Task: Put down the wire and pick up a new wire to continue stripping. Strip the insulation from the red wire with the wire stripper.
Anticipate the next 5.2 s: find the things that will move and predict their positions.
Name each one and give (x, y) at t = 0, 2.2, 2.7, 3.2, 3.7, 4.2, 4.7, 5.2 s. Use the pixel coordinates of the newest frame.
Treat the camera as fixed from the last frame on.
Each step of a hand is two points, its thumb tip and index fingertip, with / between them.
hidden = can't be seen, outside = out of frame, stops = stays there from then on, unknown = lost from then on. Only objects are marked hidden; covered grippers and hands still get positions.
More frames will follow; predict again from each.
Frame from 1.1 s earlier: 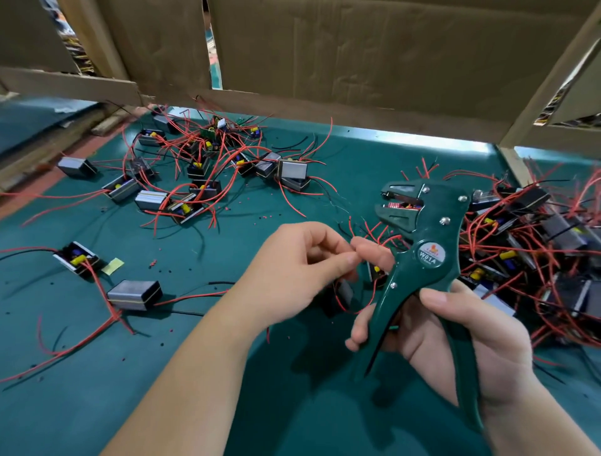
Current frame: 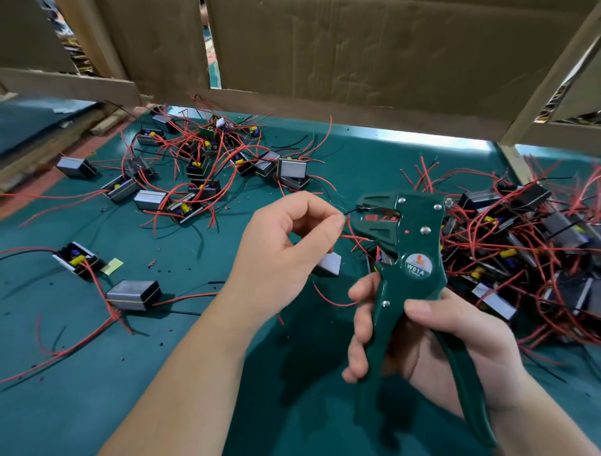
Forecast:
green wire stripper: (415, 270) (404, 281) (409, 284) (412, 286) (414, 282) (414, 265) (415, 269) (447, 252)
small black and silver module with wires: (326, 264) (324, 246) (324, 247) (319, 251) (322, 254) (322, 267) (322, 280) (357, 264)
left hand: (341, 220)/(343, 230) (337, 222)/(343, 226) (338, 221)/(343, 230) (340, 227)/(349, 194) (344, 232)/(350, 218) (321, 233)/(318, 236) (353, 255)/(345, 260) (332, 272)/(324, 241)
right hand: (401, 313)/(342, 296) (265, 265)/(256, 273) (384, 314)/(360, 317) (385, 311)/(364, 322) (394, 291)/(365, 324) (417, 280)/(358, 287) (397, 301)/(344, 253) (418, 282)/(380, 235)

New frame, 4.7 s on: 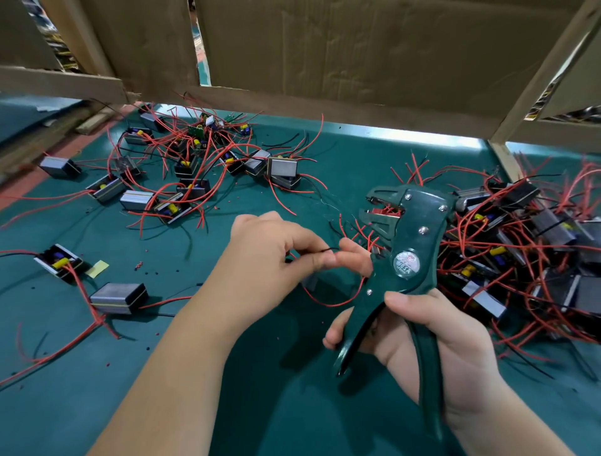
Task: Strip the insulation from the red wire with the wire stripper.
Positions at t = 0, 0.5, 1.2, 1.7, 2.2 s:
green wire stripper: (404, 268) (437, 250) outside (391, 267) (333, 229)
small black and silver module with wires: (311, 280) (347, 264) (423, 228) stops
left hand: (342, 254)/(335, 260) (322, 272)/(315, 240) (297, 232)/(296, 217) (346, 237)/(317, 273) (337, 251)/(295, 273)
right hand: (385, 301)/(333, 252) (408, 282)/(370, 234) (525, 237)/(489, 196) (386, 302)/(359, 277) (344, 298)/(354, 234)

